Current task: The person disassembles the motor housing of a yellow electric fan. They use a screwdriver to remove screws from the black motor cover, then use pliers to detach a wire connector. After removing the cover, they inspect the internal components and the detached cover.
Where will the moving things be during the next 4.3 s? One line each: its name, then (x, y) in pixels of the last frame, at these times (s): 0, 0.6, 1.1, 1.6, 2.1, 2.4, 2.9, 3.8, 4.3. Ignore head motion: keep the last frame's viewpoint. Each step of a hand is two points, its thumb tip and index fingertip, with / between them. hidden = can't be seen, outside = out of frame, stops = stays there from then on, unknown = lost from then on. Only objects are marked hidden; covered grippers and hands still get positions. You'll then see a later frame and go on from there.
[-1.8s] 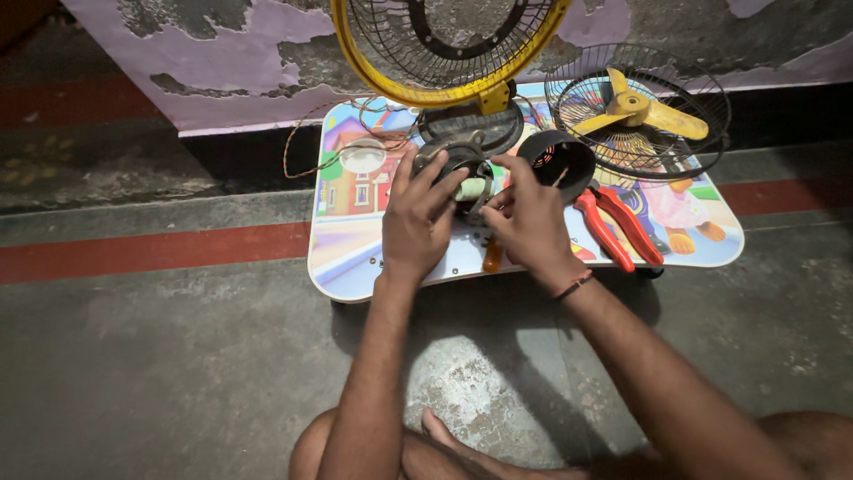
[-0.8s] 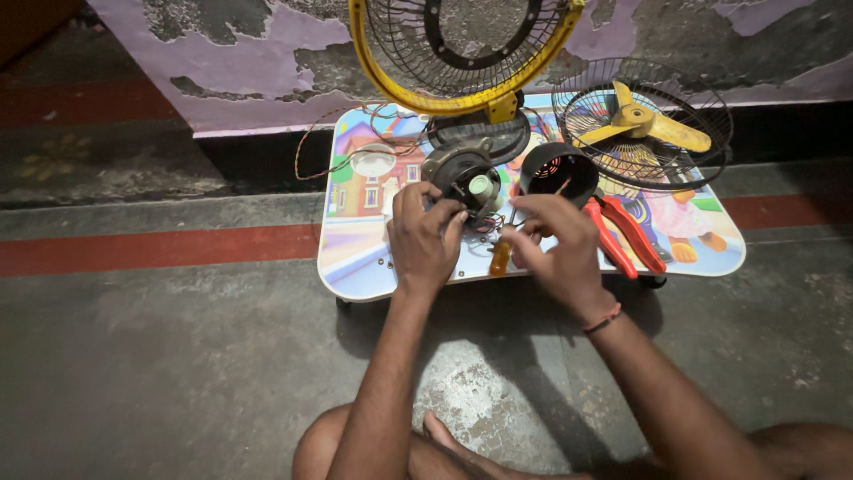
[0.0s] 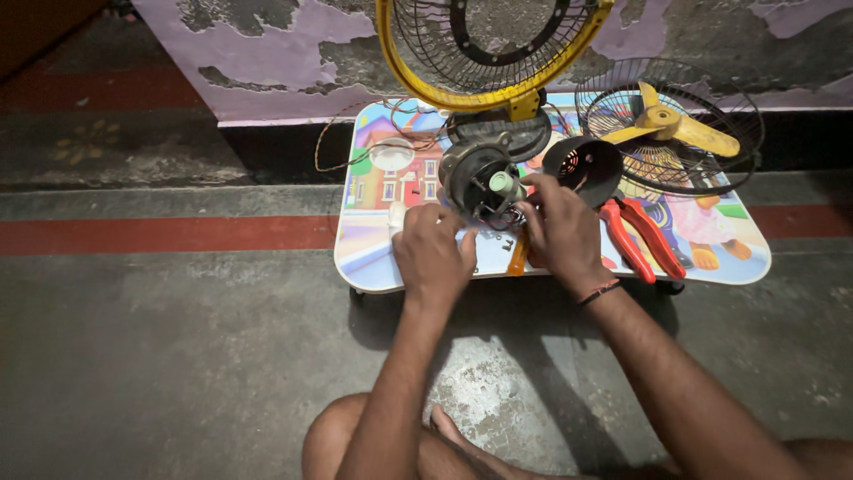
left hand: (473, 236)/(463, 227) (490, 252)/(490, 225) (473, 212)/(471, 175) (474, 198)/(469, 148) (482, 206)/(470, 157) (480, 203)/(470, 158) (478, 208)/(496, 189) (472, 212)/(479, 199) (467, 215)/(481, 199)
right hand: (518, 204)/(527, 182) (503, 237)/(522, 213) (520, 215)/(541, 208) (509, 205)/(515, 192) (524, 193)/(532, 156) (517, 221)/(496, 171) (517, 201)/(495, 173) (608, 224)/(622, 201) (613, 207)/(547, 143)

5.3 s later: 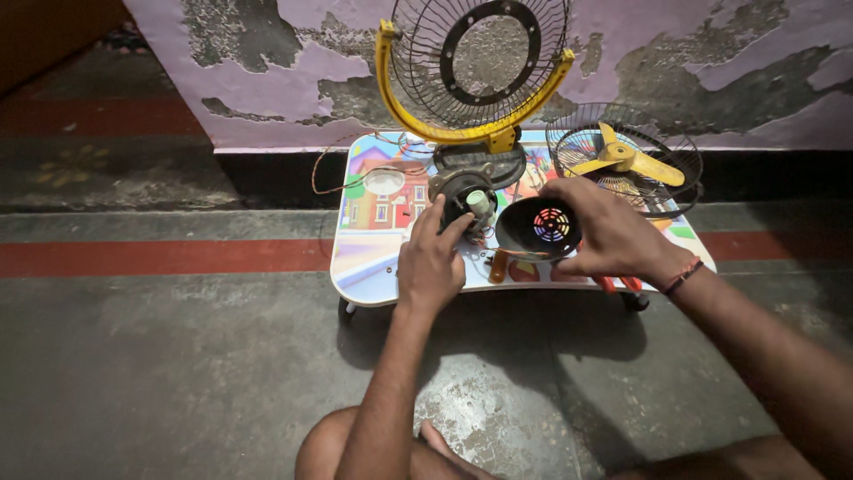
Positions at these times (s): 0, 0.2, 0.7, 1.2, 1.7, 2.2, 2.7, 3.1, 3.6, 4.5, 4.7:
fan motor with pale green cylinder: (467, 201) (465, 203) (458, 194) (458, 194) (458, 194) (458, 194) (458, 194) (458, 194) (458, 194) (453, 193) (452, 180)
black vented motor cover: (537, 228) (531, 237) (531, 243) (523, 242) (530, 247) (511, 238) (488, 231) (481, 226) (473, 225) (464, 208) (462, 199)
twisted motor wire: (517, 253) (525, 257) (544, 266) (561, 274) (571, 280) (555, 260) (515, 271) (498, 267) (484, 239) stops
left hand: (450, 253)/(467, 214) (473, 256)/(469, 214) (523, 275)/(547, 202) (528, 275)/(510, 216) (539, 286)/(522, 216) (509, 277)/(492, 203) (518, 275)/(484, 221) (498, 269)/(471, 215) (465, 271)/(462, 204) (451, 195)/(438, 172) (468, 203)/(436, 160)
right hand: (558, 267)/(544, 190) (553, 270)/(531, 200) (533, 282)/(524, 197) (573, 273)/(582, 268) (571, 294)/(596, 280) (555, 262)/(580, 270) (519, 277)/(540, 284) (509, 275)/(531, 254) (478, 277)/(488, 218) (473, 255)/(485, 196) (473, 250)/(485, 187)

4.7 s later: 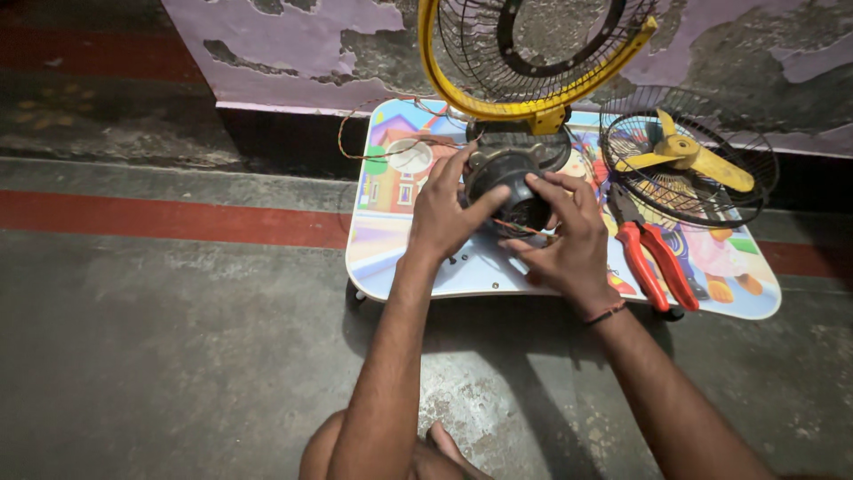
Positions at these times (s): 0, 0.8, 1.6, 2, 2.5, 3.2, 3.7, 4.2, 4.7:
black vented motor cover: (509, 192) (500, 188) (489, 183) (490, 186) (485, 186) (490, 186) (489, 186) (485, 181) (476, 178)
orange-handled screwdriver: hidden (549, 223) (549, 223) (549, 223) (549, 223) (549, 223) (561, 235) (599, 229) (597, 228)
left hand: (507, 193)/(472, 138) (510, 211)/(477, 150) (492, 203)/(474, 147) (493, 210)/(472, 155) (491, 213)/(470, 152) (494, 212)/(472, 152) (492, 210)/(470, 156) (485, 203)/(461, 154) (474, 194)/(448, 150)
right hand: (506, 247)/(530, 177) (527, 211)/(518, 154) (500, 205)/(507, 156) (505, 209)/(507, 162) (505, 211)/(502, 163) (631, 240)/(635, 230) (516, 286)/(519, 271) (575, 265)/(583, 254) (603, 236)/(601, 228)

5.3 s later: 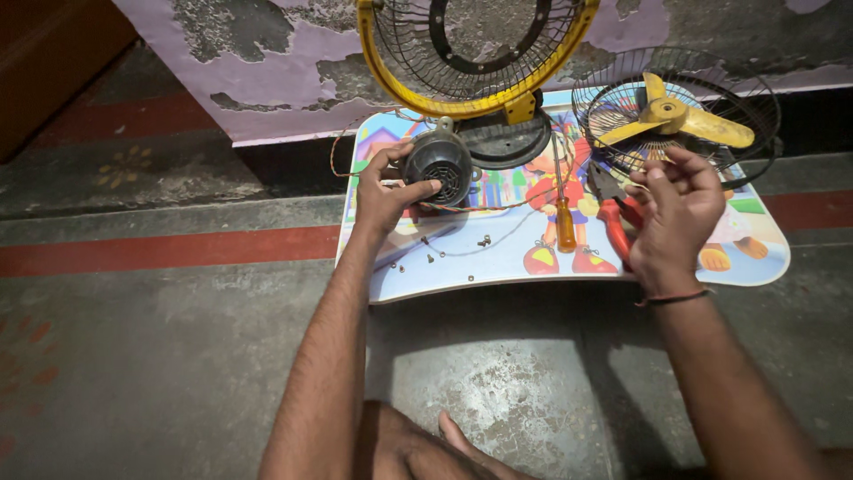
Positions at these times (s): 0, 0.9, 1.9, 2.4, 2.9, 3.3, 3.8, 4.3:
fan motor with pale green cylinder: (435, 153) (436, 153) (435, 153) (430, 155) (431, 156) (435, 154) (468, 79) (483, 139)
black vented motor cover: (439, 169) (437, 172) (438, 172) (433, 172) (433, 173) (439, 169) (478, 86) (488, 159)
orange-handled screwdriver: (561, 203) (561, 203) (561, 203) (578, 200) (578, 196) (577, 192) stops
red-handled pliers: (620, 213) (647, 209) (637, 211) stops
left hand: (434, 188)/(410, 150) (432, 189)/(408, 150) (433, 191)/(409, 154) (429, 191)/(407, 154) (432, 191)/(406, 151) (438, 196)/(413, 153) (473, 125)/(439, 50) (494, 199)/(469, 129)
right hand: (656, 167)/(669, 153) (645, 232)/(653, 192) (567, 236)/(581, 208) (584, 238)/(592, 225) (480, 186)/(492, 127) (455, 202)/(451, 141) (507, 129)/(505, 48) (505, 196)/(510, 122)

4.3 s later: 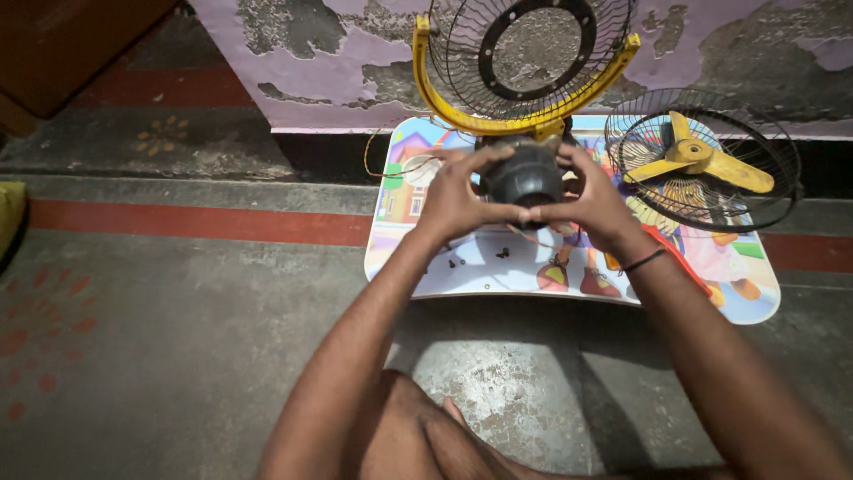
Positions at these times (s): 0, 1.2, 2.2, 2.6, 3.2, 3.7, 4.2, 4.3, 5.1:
fan motor with pale green cylinder: (520, 163) (534, 182) (538, 180) (532, 184) (525, 178) (524, 178) (526, 181) (525, 180) (517, 177)
black vented motor cover: (522, 181) (539, 197) (542, 194) (538, 200) (531, 191) (532, 188) (539, 184) (537, 186) (526, 184)
left hand: (526, 220)/(508, 152) (497, 276)/(497, 249) (544, 213)/(518, 144) (530, 216)/(520, 163) (524, 203)/(510, 161) (523, 199)/(515, 169) (536, 190)/(527, 162) (532, 192)/(522, 160) (521, 182)/(502, 164)
right hand: (534, 217)/(545, 147) (551, 218)/(559, 167) (555, 220)/(559, 169) (591, 212)/(618, 191) (502, 256)/(510, 249) (586, 226)/(591, 221) (580, 190)/(583, 184) (579, 192)/(580, 184) (584, 179)/(582, 175)

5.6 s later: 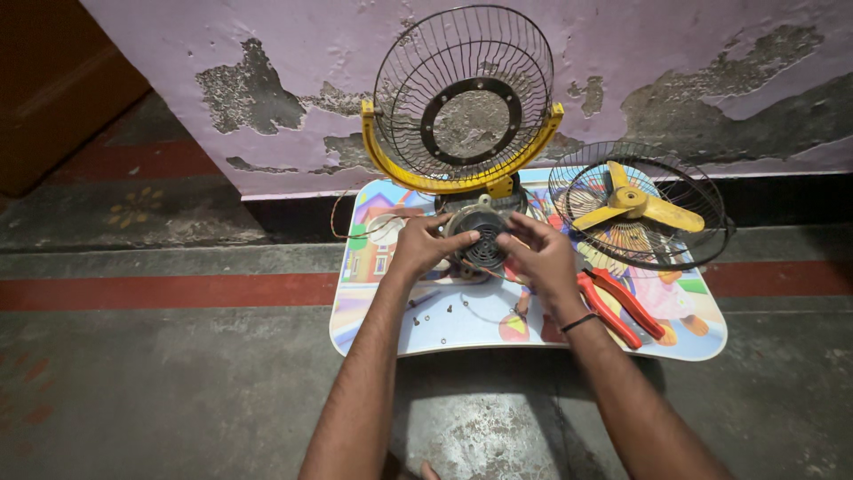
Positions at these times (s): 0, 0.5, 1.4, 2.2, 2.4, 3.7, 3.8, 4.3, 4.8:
fan motor with pale green cylinder: (475, 235) (476, 233) (476, 230) (475, 229) (478, 228) (453, 239) stops
black vented motor cover: (482, 240) (484, 237) (481, 237) (480, 236) (483, 237) (456, 254) stops
left hand: (475, 239)/(460, 221) (477, 239)/(464, 225) (476, 230)/(462, 221) (477, 233)/(458, 214) (478, 232)/(462, 203) (450, 249)/(440, 223) (450, 249)/(439, 222) (459, 236)/(452, 215) (458, 241)/(451, 218)
right hand: (504, 236)/(512, 215) (486, 271)/(502, 213) (476, 265)/(497, 213) (483, 269)/(500, 213) (484, 269)/(500, 212) (471, 246)/(470, 226) (472, 244)/(470, 225) (482, 232)/(473, 221) (479, 235)/(472, 223)

